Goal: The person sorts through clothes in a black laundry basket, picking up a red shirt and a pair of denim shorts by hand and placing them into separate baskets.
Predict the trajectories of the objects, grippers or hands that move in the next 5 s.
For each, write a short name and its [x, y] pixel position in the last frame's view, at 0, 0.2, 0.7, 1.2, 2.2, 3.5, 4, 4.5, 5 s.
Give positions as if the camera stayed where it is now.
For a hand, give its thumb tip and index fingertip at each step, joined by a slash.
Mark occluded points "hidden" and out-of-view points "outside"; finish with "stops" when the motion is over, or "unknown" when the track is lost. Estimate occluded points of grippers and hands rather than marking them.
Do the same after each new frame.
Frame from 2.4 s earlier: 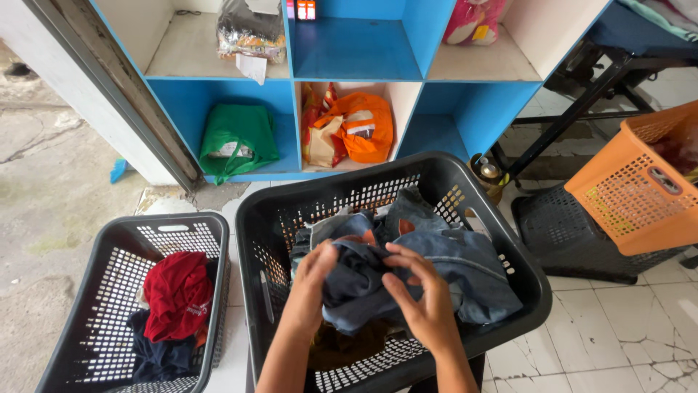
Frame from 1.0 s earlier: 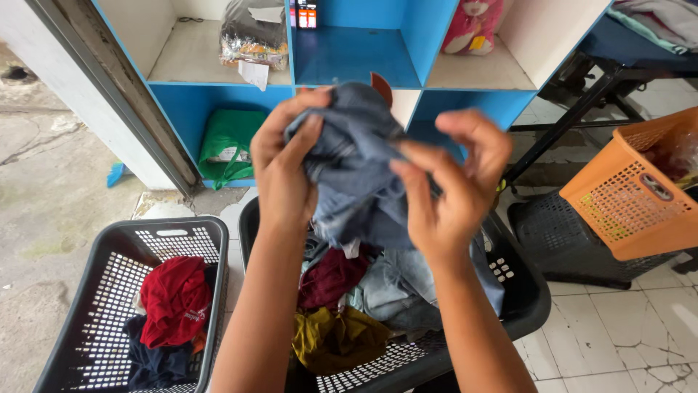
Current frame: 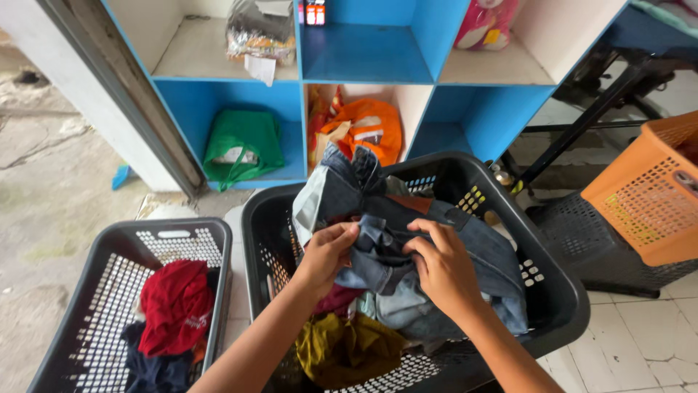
blue denim jeans: [382, 235] [389, 227] [389, 225] [413, 233] [386, 256] [403, 262] [406, 264] [416, 267] [404, 272]
left hand: [354, 228]/[365, 231] [360, 222]/[369, 222] [387, 285]/[377, 199] [384, 222]/[363, 198] [381, 260]/[348, 253] [395, 264]/[405, 281] [419, 306]/[403, 257] [409, 276]/[387, 253] [387, 263]/[388, 237]
right hand: [415, 256]/[409, 249] [400, 260]/[393, 246] [411, 231]/[411, 227] [502, 187]/[503, 192] [418, 264]/[423, 238] [444, 235]/[444, 235] [428, 281]/[434, 267] [493, 263]/[492, 244] [440, 271]/[442, 262]

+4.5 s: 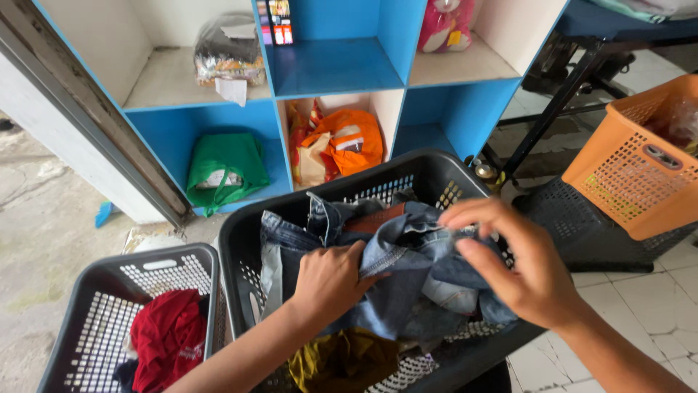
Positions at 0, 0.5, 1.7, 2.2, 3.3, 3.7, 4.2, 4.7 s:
blue denim jeans: [387, 262] [380, 271] [371, 266] [397, 237] [357, 295] [371, 293] [352, 284] [360, 236]
left hand: [384, 273]/[361, 254] [363, 264]/[361, 238] [370, 263]/[356, 244] [334, 305]/[330, 227] [395, 379]/[393, 363] [331, 329]/[330, 243] [281, 223]/[284, 201] [282, 256]/[279, 207]
right hand: [456, 244]/[452, 226] [415, 264]/[416, 255] [424, 241]/[418, 234] [596, 168]/[603, 164] [361, 331]/[363, 266] [396, 285]/[371, 263] [398, 287]/[360, 213] [424, 223]/[381, 187]

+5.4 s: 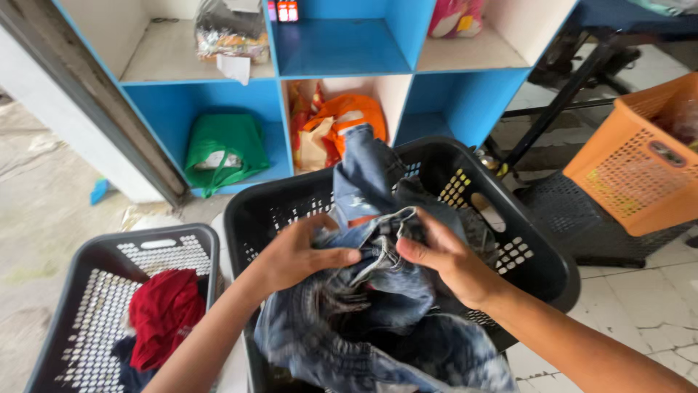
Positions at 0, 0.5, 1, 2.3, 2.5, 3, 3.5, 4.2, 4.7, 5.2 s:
blue denim jeans: [371, 284] [392, 270] [388, 270] [385, 287] [392, 276] [367, 270] [382, 253] [402, 230] [415, 220] [402, 239]
left hand: [353, 254]/[332, 236] [359, 262]/[367, 218] [348, 273]/[357, 232] [380, 257]/[342, 229] [392, 276]/[362, 263] [342, 218]/[350, 220] [328, 193]/[334, 201] [392, 223]/[364, 211] [351, 261]/[350, 257] [307, 216]/[332, 209]
right hand: [396, 246]/[385, 219] [418, 205]/[412, 193] [405, 319]/[392, 307] [426, 255]/[413, 248] [407, 246]/[400, 240] [393, 374]/[387, 288] [436, 328]/[438, 295] [421, 219]/[417, 234] [495, 200]/[486, 208] [469, 237]/[499, 233]

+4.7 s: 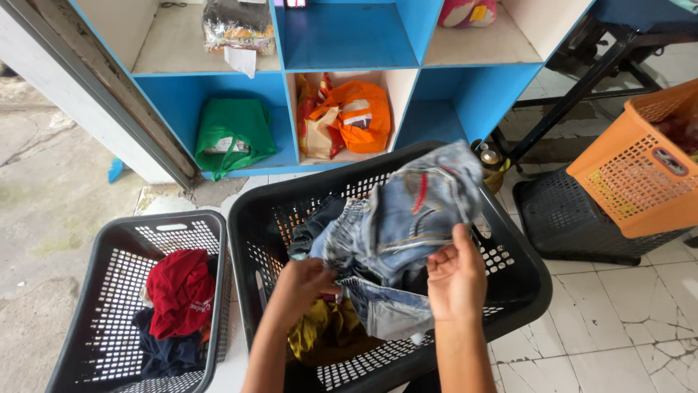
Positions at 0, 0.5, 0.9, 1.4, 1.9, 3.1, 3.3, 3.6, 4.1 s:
blue denim jeans: [393, 240] [377, 262] [349, 283] [363, 265] [350, 277] [379, 273] [383, 276] [381, 285] [370, 280]
left hand: [335, 274]/[335, 269] [295, 236]/[318, 229] [314, 205]/[299, 197] [317, 285]/[314, 257] [318, 244]/[344, 247] [389, 281]/[359, 248] [399, 306]/[370, 259] [374, 293]/[351, 263] [371, 266]/[336, 270]
right hand: [463, 229]/[455, 235] [433, 267]/[460, 263] [372, 264]/[389, 276] [423, 232]/[428, 243] [369, 287]/[380, 267] [415, 245]/[419, 246] [411, 257]/[418, 259] [429, 272]/[437, 268] [387, 292]/[392, 275]

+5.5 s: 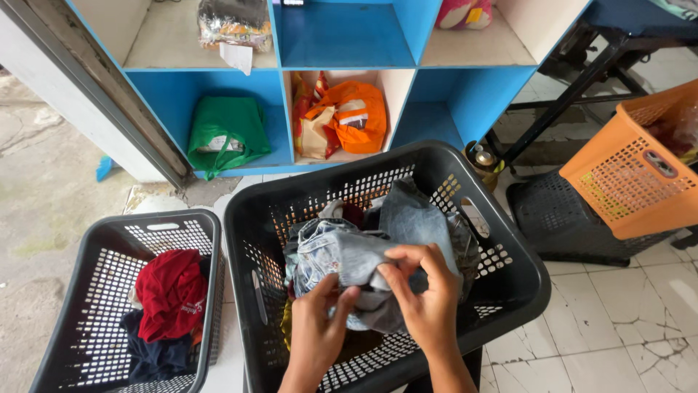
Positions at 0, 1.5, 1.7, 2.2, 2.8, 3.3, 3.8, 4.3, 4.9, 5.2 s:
blue denim jeans: [349, 273] [344, 319] [349, 329] [340, 310] [339, 324] [367, 279] [346, 308] [335, 294] [335, 286] [337, 292]
left hand: [355, 292]/[345, 283] [366, 335]/[320, 297] [366, 356]/[350, 312] [333, 270]/[329, 268] [345, 288]/[344, 267] [320, 253]/[329, 209] [355, 284]/[332, 262] [317, 253]/[320, 249] [321, 249]/[318, 241] [336, 261]/[331, 247]
right hand: [379, 267]/[394, 248] [395, 314]/[394, 307] [394, 310]/[390, 308] [351, 302]/[353, 279] [356, 295]/[356, 281] [443, 260]/[468, 251] [360, 285]/[362, 272] [356, 277]/[356, 252] [356, 273]/[354, 256] [364, 268]/[354, 264]

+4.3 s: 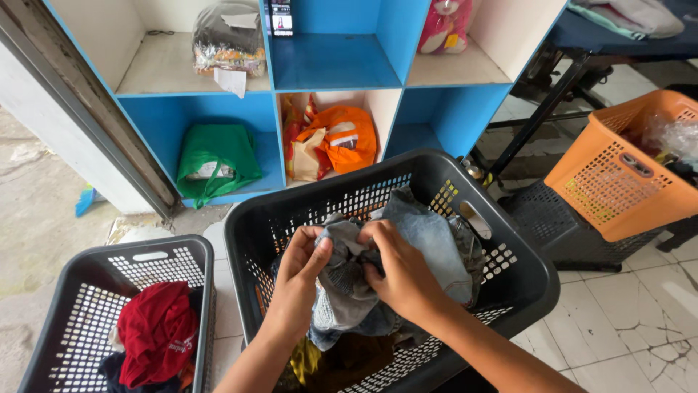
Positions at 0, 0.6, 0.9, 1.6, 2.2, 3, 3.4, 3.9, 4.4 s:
blue denim jeans: [347, 284] [345, 277] [347, 286] [350, 289] [353, 285] [345, 291] [349, 290] [361, 280] [390, 283]
left hand: [326, 242]/[328, 239] [330, 237]/[326, 230] [345, 252]/[339, 239] [324, 262]/[327, 255] [342, 258]/[303, 272] [349, 291]/[346, 240] [362, 298]/[347, 246] [370, 308]/[342, 221] [382, 304]/[356, 207]
right hand: [367, 266]/[366, 238] [365, 264]/[362, 247] [371, 262]/[362, 258] [374, 256]/[370, 231] [400, 263]/[402, 252] [357, 280]/[353, 247] [367, 268]/[363, 259] [391, 260]/[387, 260] [468, 226]/[467, 232]

